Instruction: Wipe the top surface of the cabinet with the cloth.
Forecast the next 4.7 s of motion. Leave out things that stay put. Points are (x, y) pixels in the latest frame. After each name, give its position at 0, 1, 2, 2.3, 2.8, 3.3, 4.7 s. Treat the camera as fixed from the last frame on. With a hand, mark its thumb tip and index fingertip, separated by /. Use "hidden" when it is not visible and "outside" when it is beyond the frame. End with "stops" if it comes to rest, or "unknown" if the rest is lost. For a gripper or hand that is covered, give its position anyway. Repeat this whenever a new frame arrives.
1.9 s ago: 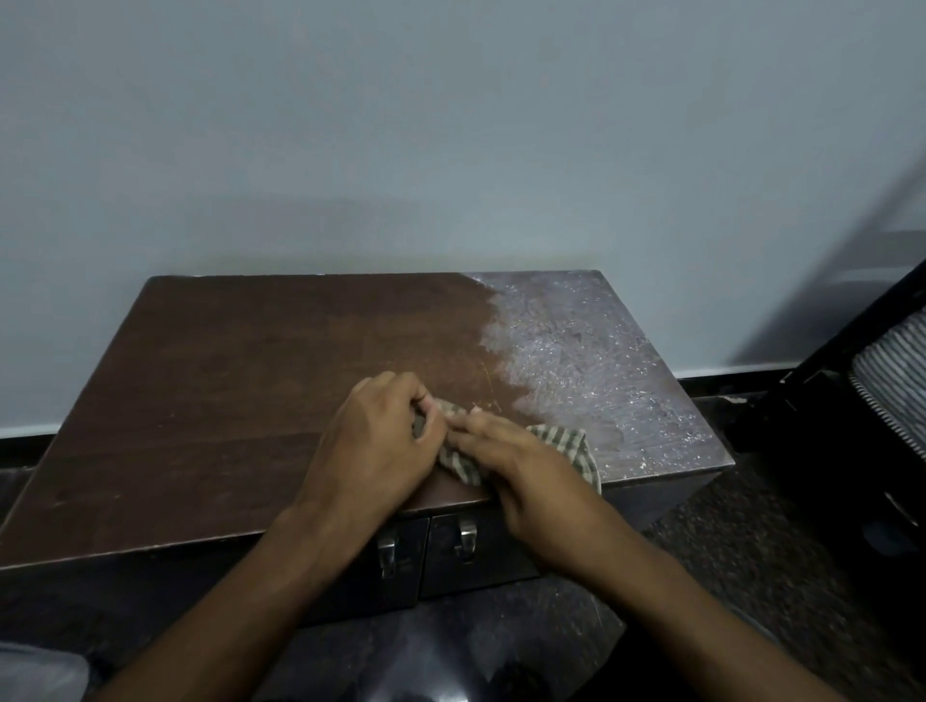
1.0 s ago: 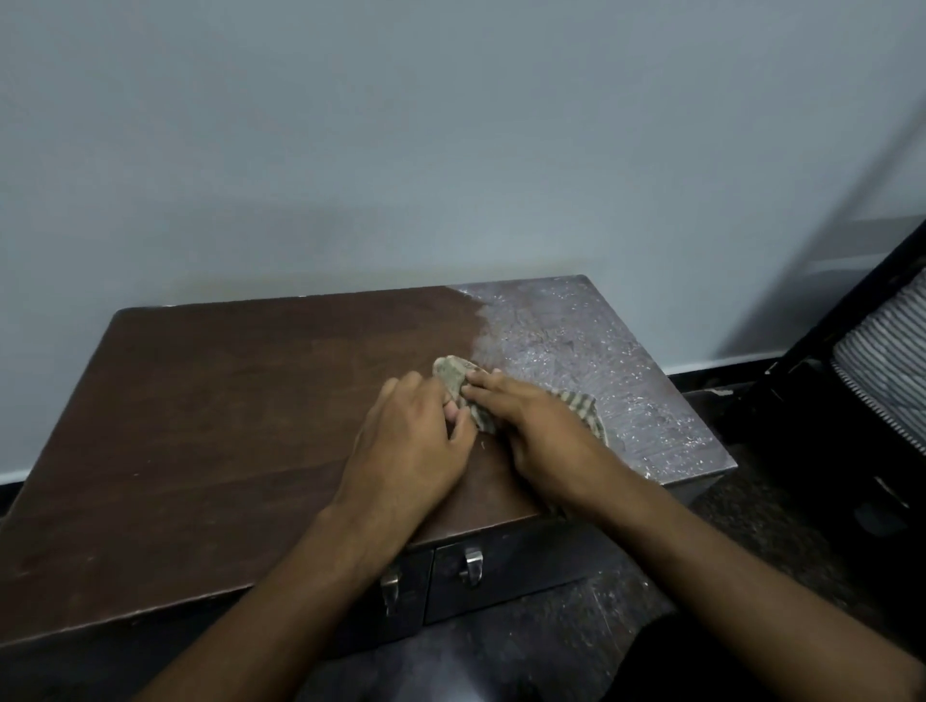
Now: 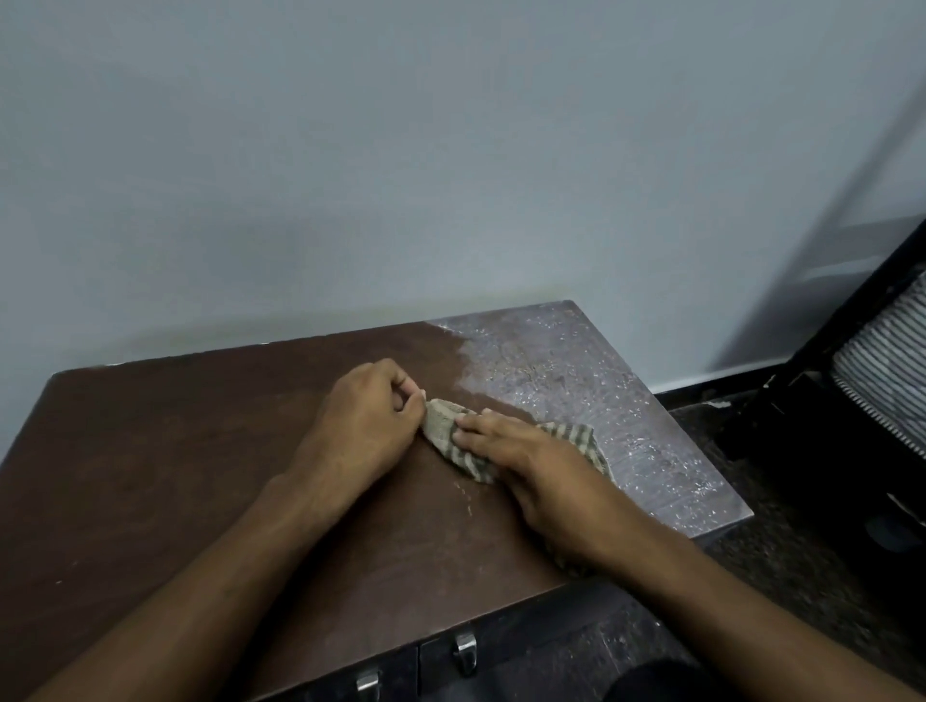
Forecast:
green and white checkered cloth: (521, 440) (499, 385) (499, 373) (489, 361) (483, 343) (502, 331) (569, 367)
left hand: (421, 389)/(418, 395) (421, 360)/(420, 364) (422, 348)/(418, 349) (425, 344)/(414, 337) (416, 335)/(402, 313) (434, 344)/(421, 322) (507, 378)/(507, 370)
right hand: (495, 460)/(452, 425) (469, 396)/(438, 360) (485, 387)/(448, 355) (460, 375)/(428, 348) (470, 361)/(429, 325) (482, 341)/(455, 309) (550, 383)/(516, 341)

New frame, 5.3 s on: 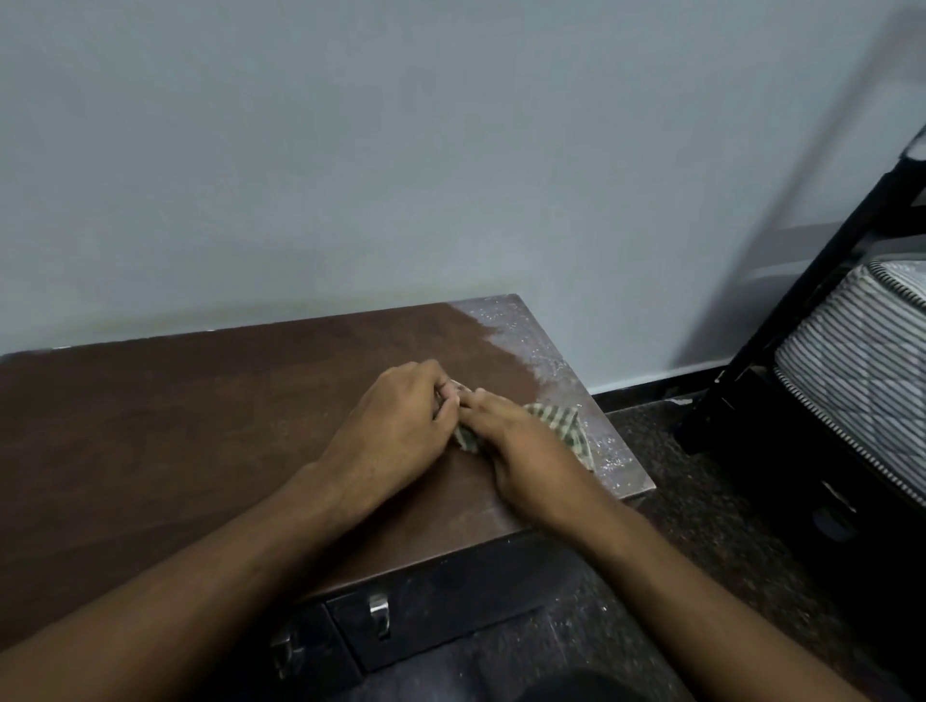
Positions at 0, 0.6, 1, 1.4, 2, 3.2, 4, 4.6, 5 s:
green and white checkered cloth: (527, 423) (543, 433) (538, 448) (527, 455) (584, 461) (587, 410) (547, 364) (507, 309) (519, 320)
left hand: (458, 395)/(453, 399) (465, 421)/(459, 425) (460, 438)/(453, 446) (438, 437)/(437, 442) (508, 461)/(501, 467) (538, 411)/(536, 407) (480, 364)/(479, 363) (471, 335)/(465, 322) (448, 319)/(450, 308)
right hand: (476, 442)/(443, 402) (509, 450)/(473, 408) (504, 462)/(465, 419) (492, 473)/(450, 432) (569, 486)/(533, 435) (569, 427)/(545, 382) (521, 375)/(497, 336) (513, 324)/(499, 305) (480, 316)/(467, 309)

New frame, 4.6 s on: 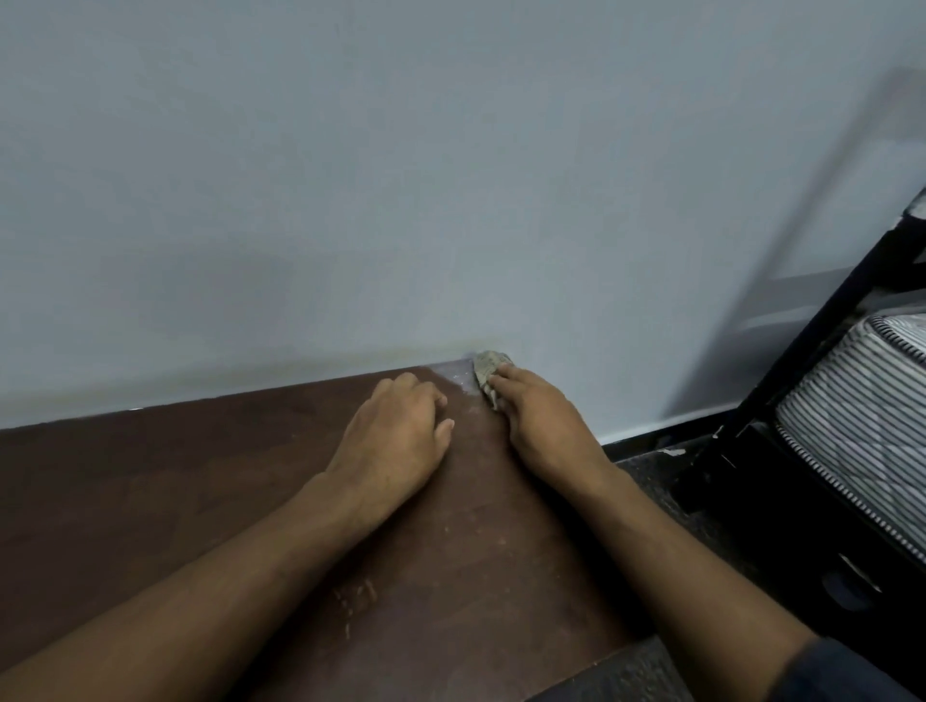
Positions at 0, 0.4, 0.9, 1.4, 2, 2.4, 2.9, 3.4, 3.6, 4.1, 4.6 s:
green and white checkered cloth: (496, 376) (511, 388) (485, 382) (480, 357) (493, 519) (388, 605) outside outside outside outside outside
left hand: (456, 412)/(449, 394) (429, 389)/(431, 375) (411, 367)/(414, 370) (443, 380)/(444, 370) (407, 444)/(412, 449) (226, 626)/(238, 595) outside outside outside unknown
right hand: (504, 395)/(487, 370) (466, 385)/(451, 374) (427, 385)/(407, 377) (493, 374)/(478, 350) (429, 544)/(390, 478) (310, 643)/(280, 574) outside outside outside outside outside

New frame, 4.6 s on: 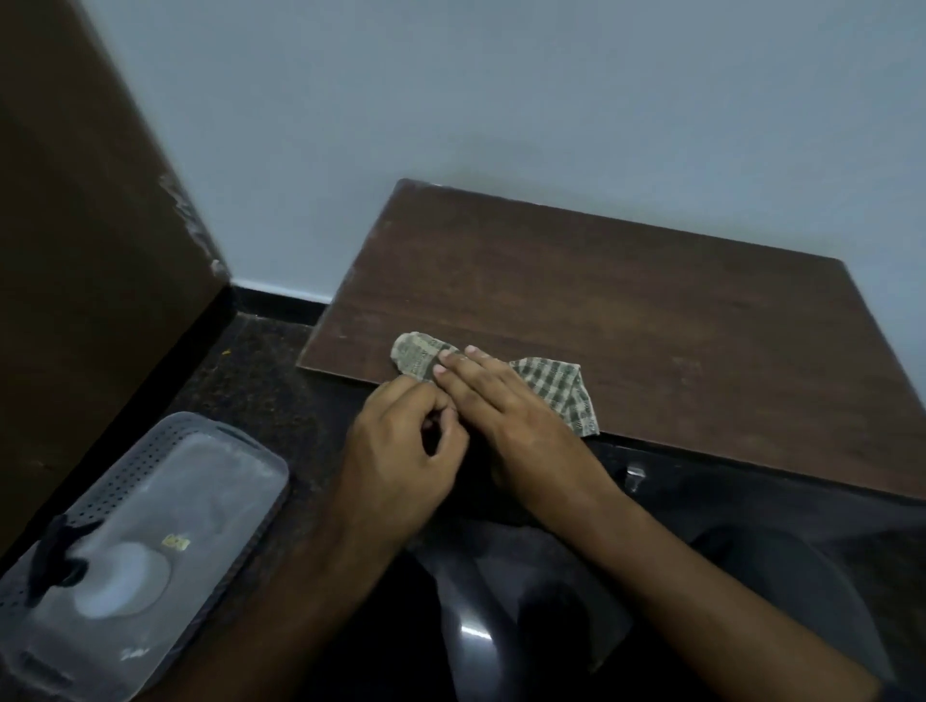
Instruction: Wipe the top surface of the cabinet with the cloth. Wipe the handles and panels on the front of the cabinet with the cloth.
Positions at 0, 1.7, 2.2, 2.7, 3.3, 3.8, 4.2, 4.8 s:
green and white checkered cloth: (503, 376) (706, 426) (639, 444) (579, 461) (568, 456) (544, 471) (545, 469) (537, 494)
left hand: (448, 415)/(446, 425) (624, 437)/(624, 427) unknown
right hand: (464, 415)/(442, 367) (673, 449)/(649, 404) unknown

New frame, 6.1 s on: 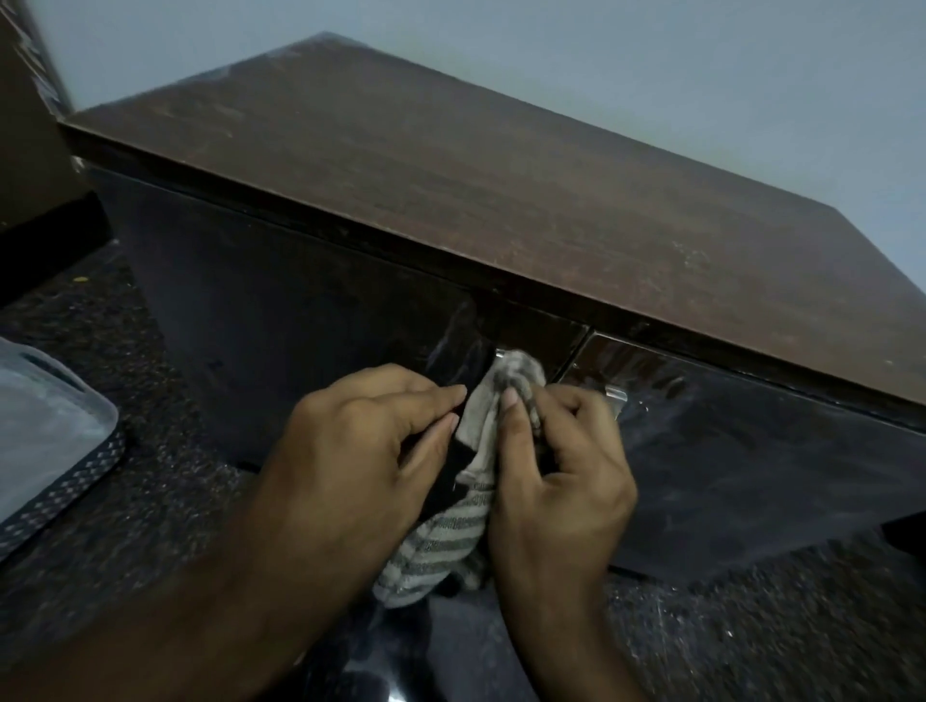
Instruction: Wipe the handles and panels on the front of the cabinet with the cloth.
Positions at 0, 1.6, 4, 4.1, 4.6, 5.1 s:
green and white checkered cloth: (472, 478) (475, 485) (442, 397) (454, 389) (463, 384) (479, 409)
left hand: (460, 434)/(469, 394) (482, 458)/(491, 373) (399, 439)/(424, 380) (400, 442)/(426, 380) (416, 452)/(437, 388) (424, 456)/(448, 393)
right hand: (510, 400)/(502, 390) (513, 430)/(509, 430) (429, 456)/(440, 408) (456, 405)/(470, 383) (471, 390)/(497, 336) (501, 407)/(511, 369)

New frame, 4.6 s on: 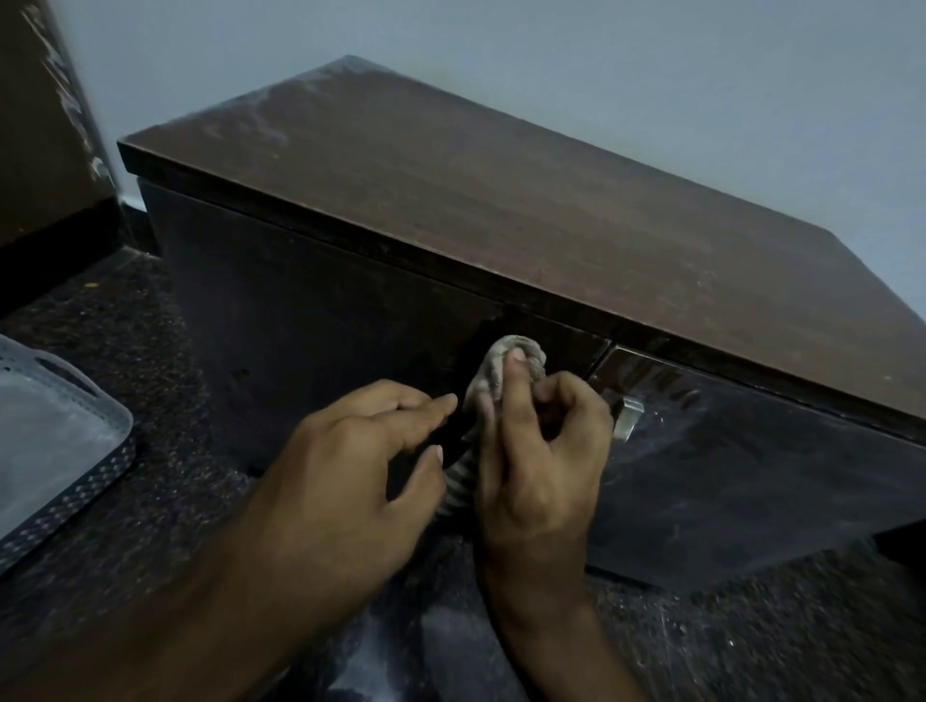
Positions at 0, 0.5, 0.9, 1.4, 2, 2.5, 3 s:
green and white checkered cloth: (489, 394) (504, 417) (496, 494) (515, 463) (520, 447) (518, 427) (519, 453)
left hand: (447, 458)/(466, 397) (456, 462)/(477, 402) (501, 467)/(513, 386) (531, 479)/(543, 372) (529, 487)/(535, 372) (529, 484)/(539, 371) (525, 478)/(530, 361)
right hand: (497, 400)/(521, 349) (525, 416)/(535, 380) (533, 431)/(515, 417) (535, 412)/(517, 388) (538, 413)/(540, 408) (524, 423)/(528, 428) (536, 446)/(544, 422)

